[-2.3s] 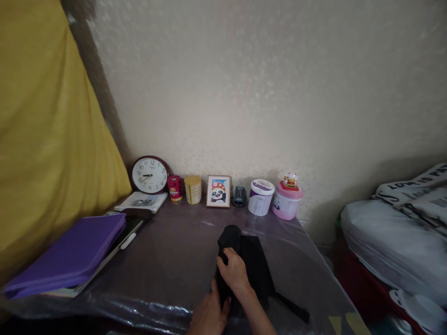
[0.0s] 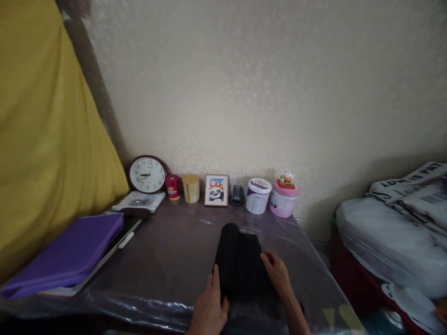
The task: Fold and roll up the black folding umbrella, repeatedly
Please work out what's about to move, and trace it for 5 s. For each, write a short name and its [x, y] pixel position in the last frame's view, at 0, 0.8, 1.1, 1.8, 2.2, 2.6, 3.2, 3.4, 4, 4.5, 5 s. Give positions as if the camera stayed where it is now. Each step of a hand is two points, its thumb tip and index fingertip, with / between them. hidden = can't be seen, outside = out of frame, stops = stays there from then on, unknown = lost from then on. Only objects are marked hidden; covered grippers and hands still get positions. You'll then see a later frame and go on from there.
left hand: [220, 296]/[216, 266] [220, 298]/[217, 266] [221, 298]/[217, 267] [221, 296]/[219, 272] [220, 301]/[223, 274] [219, 300]/[222, 272] [219, 301]/[216, 273] stops
right hand: [264, 254]/[262, 253] [255, 265]/[255, 273] [239, 251]/[237, 260] [215, 257]/[213, 259] [214, 261]/[211, 259] [219, 262]/[213, 264] [225, 236]/[219, 235] [226, 229]/[222, 227] [258, 253]/[256, 252] [247, 263]/[245, 253] [219, 258]/[219, 246]

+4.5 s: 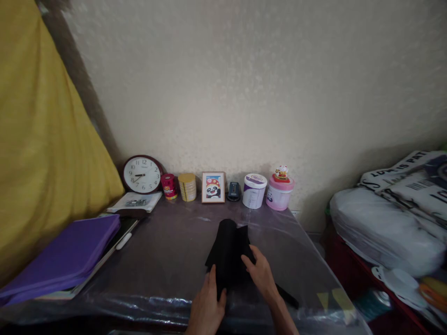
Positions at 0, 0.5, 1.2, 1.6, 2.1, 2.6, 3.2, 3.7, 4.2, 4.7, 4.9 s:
left hand: [220, 289]/[214, 265] [222, 289]/[215, 268] [214, 255]/[220, 252] [234, 244]/[240, 248] [231, 233]/[235, 227] [231, 270]/[228, 249] [217, 285]/[212, 262] [217, 286]/[211, 263] [219, 290]/[214, 261] stops
right hand: [245, 255]/[243, 246] [218, 253]/[217, 241] [213, 265]/[208, 261] [212, 271]/[205, 270] [212, 273]/[207, 275] [234, 248]/[228, 245] [222, 242]/[217, 238] [220, 230]/[215, 229] [239, 241]/[236, 236] [250, 245]/[248, 238] [251, 249]/[249, 245]

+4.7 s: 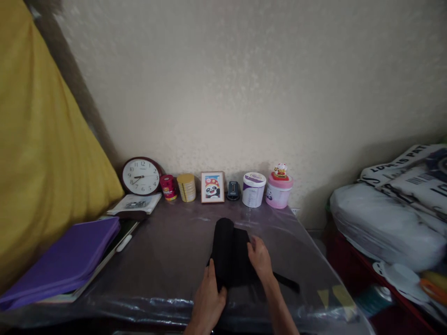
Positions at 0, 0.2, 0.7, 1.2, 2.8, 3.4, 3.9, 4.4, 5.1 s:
left hand: [219, 287]/[212, 259] [219, 287]/[212, 259] [218, 285]/[211, 260] [219, 286]/[212, 261] [221, 243]/[225, 234] [219, 285]/[211, 257] [217, 277]/[206, 256] stops
right hand: [249, 243]/[248, 237] [251, 248]/[249, 244] [239, 256]/[239, 248] [214, 250]/[215, 241] [226, 247]/[218, 242] [246, 240]/[247, 233] [239, 249]/[240, 242] [244, 250]/[245, 245] [216, 249]/[217, 238]

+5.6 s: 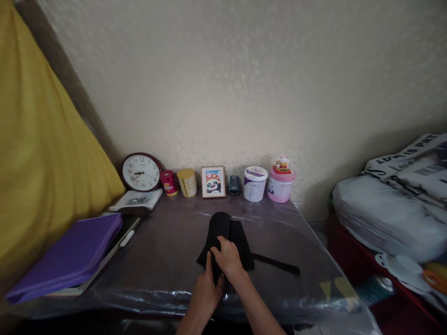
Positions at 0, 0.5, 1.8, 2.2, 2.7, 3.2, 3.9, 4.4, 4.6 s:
left hand: [219, 274]/[208, 253] [220, 279]/[210, 256] [212, 235]/[217, 230] [219, 268]/[215, 247] [217, 274]/[209, 254] [217, 273]/[207, 253] [217, 275]/[206, 254] [215, 275]/[200, 250] [215, 275]/[205, 252]
right hand: [216, 247]/[217, 238] [213, 253]/[209, 249] [212, 265]/[206, 266] [243, 248]/[238, 242] [246, 246]/[245, 240] [230, 252]/[232, 243] [217, 254]/[213, 245] [214, 259]/[207, 259] [214, 262]/[207, 265]

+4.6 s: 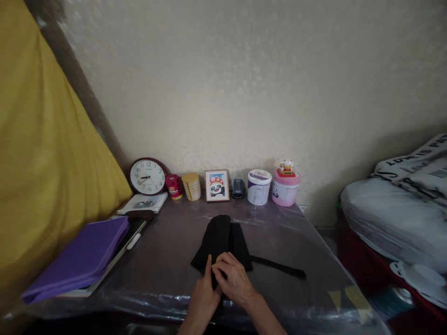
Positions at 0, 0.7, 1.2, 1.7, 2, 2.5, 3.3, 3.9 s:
right hand: [217, 266]/[211, 269] [232, 222]/[229, 217] [242, 236]/[238, 236] [226, 246]/[226, 237] [216, 248]/[215, 240] [211, 258]/[207, 259] [217, 251]/[211, 244] [227, 225]/[231, 220]

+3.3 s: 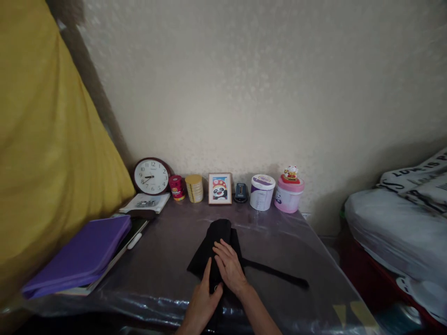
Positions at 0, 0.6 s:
right hand: [219, 256]/[213, 248] [229, 230]/[234, 225]

